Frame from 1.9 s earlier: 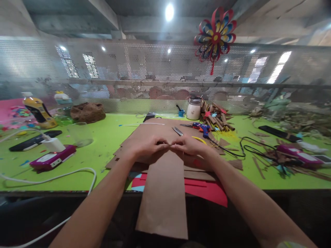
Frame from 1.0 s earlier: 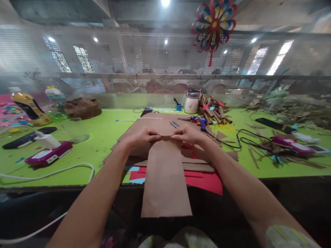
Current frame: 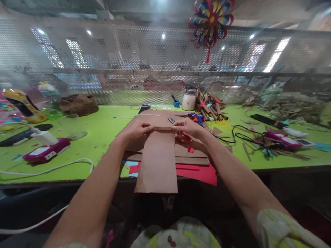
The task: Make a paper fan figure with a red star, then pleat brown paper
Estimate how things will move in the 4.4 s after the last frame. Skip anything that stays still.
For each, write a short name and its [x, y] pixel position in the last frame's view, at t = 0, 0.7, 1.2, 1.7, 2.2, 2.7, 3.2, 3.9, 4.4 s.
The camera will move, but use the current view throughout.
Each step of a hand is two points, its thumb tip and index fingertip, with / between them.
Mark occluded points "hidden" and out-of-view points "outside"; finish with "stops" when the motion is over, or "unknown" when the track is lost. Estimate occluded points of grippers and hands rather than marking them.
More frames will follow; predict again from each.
brown paper strip: [158, 160] [161, 158] [161, 159] [164, 164] [168, 159] [167, 161] [168, 166] [163, 172] [165, 170]
small red paper piece: [190, 149] [192, 150] [216, 170] hidden hidden hidden hidden hidden hidden
left hand: [154, 129]/[151, 134] [155, 134]/[149, 138] [155, 134]/[148, 138] [156, 129]/[152, 137] [154, 130]/[152, 134] [157, 134]/[153, 137] [156, 134]/[153, 139] [158, 137]/[154, 142] [163, 141]/[162, 142]
right hand: [172, 129]/[173, 132] [192, 152]/[191, 152] [217, 172]/[222, 181] [214, 150]/[214, 157] [175, 125]/[173, 128] [184, 127]/[185, 131] [188, 142]/[186, 146] [166, 136]/[167, 139] [164, 140]/[168, 143]

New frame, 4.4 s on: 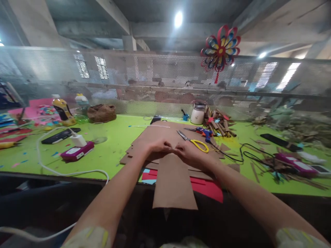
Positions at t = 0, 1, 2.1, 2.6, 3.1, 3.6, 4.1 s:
brown paper strip: [174, 179] [168, 186] [188, 158] [177, 170] [167, 182] [171, 182] [170, 184]
left hand: [174, 151]/[173, 152] [172, 148]/[173, 149] [171, 138]/[172, 140] unknown
right hand: [174, 151]/[178, 154] [183, 143]/[177, 139] unknown

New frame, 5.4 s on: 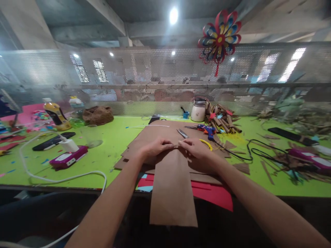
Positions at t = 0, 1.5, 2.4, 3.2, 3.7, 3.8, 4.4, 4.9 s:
brown paper strip: [173, 186] [182, 186] [180, 182] [187, 175] [185, 161] [181, 154] [180, 131] [187, 131]
left hand: [176, 147]/[177, 151] [173, 150]/[171, 154] [171, 145]/[165, 152] [169, 143]/[165, 150] [167, 134]/[166, 139] [168, 131]/[168, 139] [174, 139]/[171, 142] [173, 138]/[169, 140]
right hand: [180, 144]/[182, 151] [181, 149]/[187, 156] [184, 142]/[189, 149] [185, 138]/[185, 142] [189, 133]/[186, 132] [188, 136]/[184, 132] [175, 152]/[169, 145] [178, 145]/[173, 144]

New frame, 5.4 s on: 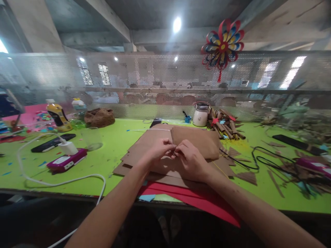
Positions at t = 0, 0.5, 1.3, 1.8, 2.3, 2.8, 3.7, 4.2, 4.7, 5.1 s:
brown paper strip: [194, 140] [194, 139] [189, 127] [190, 131] [184, 156] [184, 195] [179, 197] [180, 195] [180, 196] [188, 198]
left hand: [177, 148]/[173, 148] [178, 147]/[174, 147] [172, 138]/[169, 140] [171, 139]/[169, 138] unknown
right hand: [178, 153]/[175, 156] [180, 152]/[179, 156] [182, 163]/[180, 161] [186, 150]/[183, 149] [199, 133]/[195, 130] [184, 153]/[180, 147] [181, 160]/[181, 162] [184, 163]/[183, 164] [187, 163]/[185, 164] [184, 161]/[183, 161]

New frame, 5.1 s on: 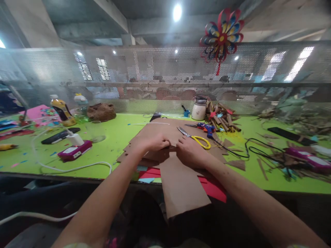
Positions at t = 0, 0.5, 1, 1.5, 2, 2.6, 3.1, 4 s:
brown paper strip: [182, 182] [187, 177] [182, 180] [182, 182] [181, 179] [177, 181] [178, 174] [161, 181]
right hand: [180, 151]/[179, 151] [180, 144]/[180, 147] [185, 146]/[178, 140] [181, 146]/[182, 151] [183, 145]/[184, 149] [180, 147]/[185, 152] [187, 138]/[182, 141] [181, 148]/[178, 151]

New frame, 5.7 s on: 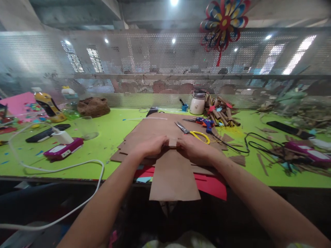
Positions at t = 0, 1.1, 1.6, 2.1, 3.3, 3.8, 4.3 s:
brown paper strip: [174, 172] [178, 174] [177, 177] [179, 176] [182, 173] [187, 179] [163, 177]
left hand: [163, 150]/[167, 150] [173, 143]/[175, 147] [174, 145]/[178, 145] [174, 145]/[177, 145] [170, 145]/[167, 151] [174, 147]/[173, 151] unknown
right hand: [181, 149]/[179, 150] [178, 142]/[174, 144] [176, 143]/[179, 148] [177, 141]/[180, 146] [182, 139]/[185, 144] [183, 149]/[173, 143] [178, 148]/[177, 148]

